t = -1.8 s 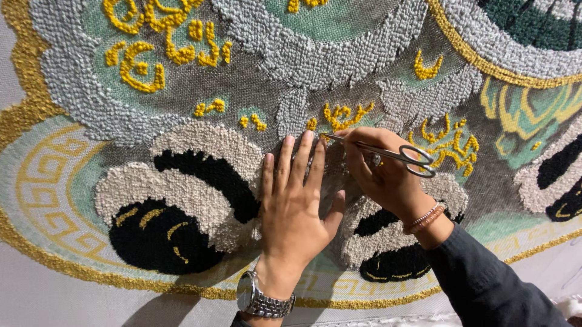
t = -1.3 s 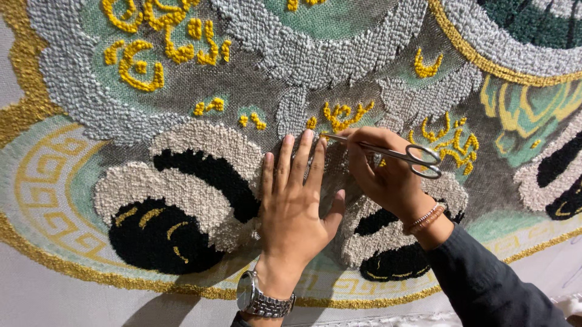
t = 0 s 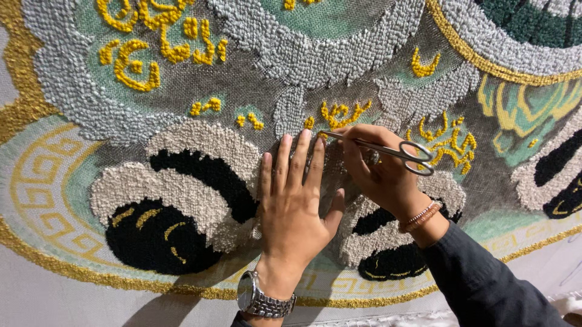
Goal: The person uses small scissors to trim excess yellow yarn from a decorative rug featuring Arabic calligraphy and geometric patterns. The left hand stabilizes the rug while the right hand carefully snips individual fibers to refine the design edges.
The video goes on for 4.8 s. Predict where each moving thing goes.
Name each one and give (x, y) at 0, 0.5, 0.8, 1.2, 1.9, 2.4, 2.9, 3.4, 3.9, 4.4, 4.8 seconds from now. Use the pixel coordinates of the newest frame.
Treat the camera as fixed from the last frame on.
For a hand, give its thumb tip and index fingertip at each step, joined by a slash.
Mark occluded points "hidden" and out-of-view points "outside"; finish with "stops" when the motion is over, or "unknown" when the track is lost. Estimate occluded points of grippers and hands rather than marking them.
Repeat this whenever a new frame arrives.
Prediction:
small metal scissors: (383, 149) (379, 149) (388, 149) (386, 148) (444, 180) (451, 174) (448, 174) (435, 170) (412, 163) (387, 137) (382, 137)
left hand: (341, 187)/(320, 138) (341, 188)/(320, 138) (340, 187)/(319, 137) (342, 184)/(315, 135) (346, 188)/(322, 140) (340, 181)/(315, 133) (339, 185)/(311, 134) (341, 185)/(319, 133) (333, 185)/(313, 131) stops
right hand: (348, 143)/(350, 131) (345, 141)/(348, 131) (349, 143)/(352, 131) (348, 143)/(352, 131) (409, 169)/(407, 161) (435, 166)/(429, 161) (435, 168)/(428, 164) (420, 169)/(417, 161) (382, 166)/(380, 154) (350, 140)/(354, 123) (343, 138)/(350, 122)

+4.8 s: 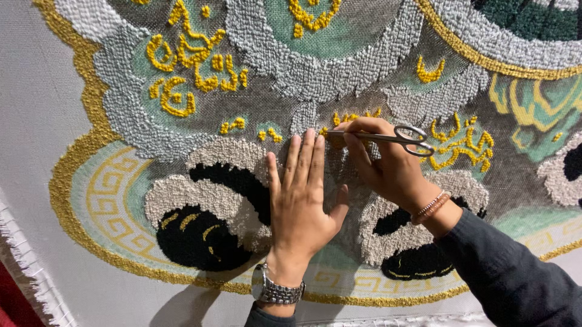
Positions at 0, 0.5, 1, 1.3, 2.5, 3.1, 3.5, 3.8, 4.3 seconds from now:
small metal scissors: (384, 137) (383, 140) (381, 141) (376, 142) (373, 142) (379, 144) stops
left hand: (347, 188)/(318, 135) (342, 187)/(320, 138) (344, 189)/(325, 138) (345, 189)/(325, 139) (345, 201)/(322, 140) (347, 191)/(322, 140) stops

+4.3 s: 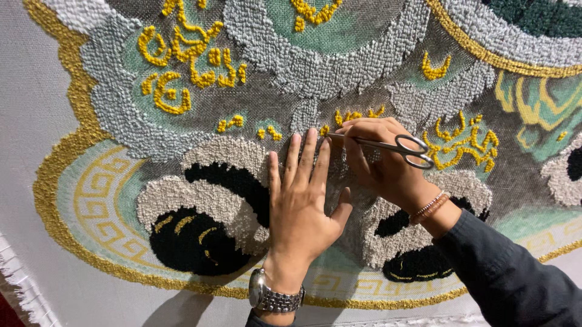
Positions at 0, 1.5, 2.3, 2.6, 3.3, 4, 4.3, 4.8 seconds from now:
small metal scissors: (383, 145) (378, 143) (383, 140) (382, 138) (386, 137) (386, 137) (376, 135) (380, 134)

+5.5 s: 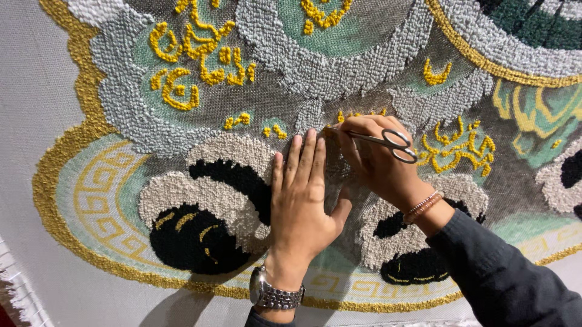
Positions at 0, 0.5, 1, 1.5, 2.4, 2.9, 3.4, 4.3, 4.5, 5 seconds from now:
small metal scissors: (374, 139) (381, 138) (378, 138) (376, 138) (376, 141) (384, 144) (388, 142) (387, 141) (389, 143) (385, 140)
right hand: (341, 135)/(346, 126) (347, 137)/(352, 127) (345, 136)/(351, 127) (343, 136)/(347, 127) (343, 139)/(346, 130) (350, 143)/(352, 132) (352, 138)/(357, 128) (352, 137)/(354, 126) (355, 139)/(357, 129) (349, 137)/(353, 126)

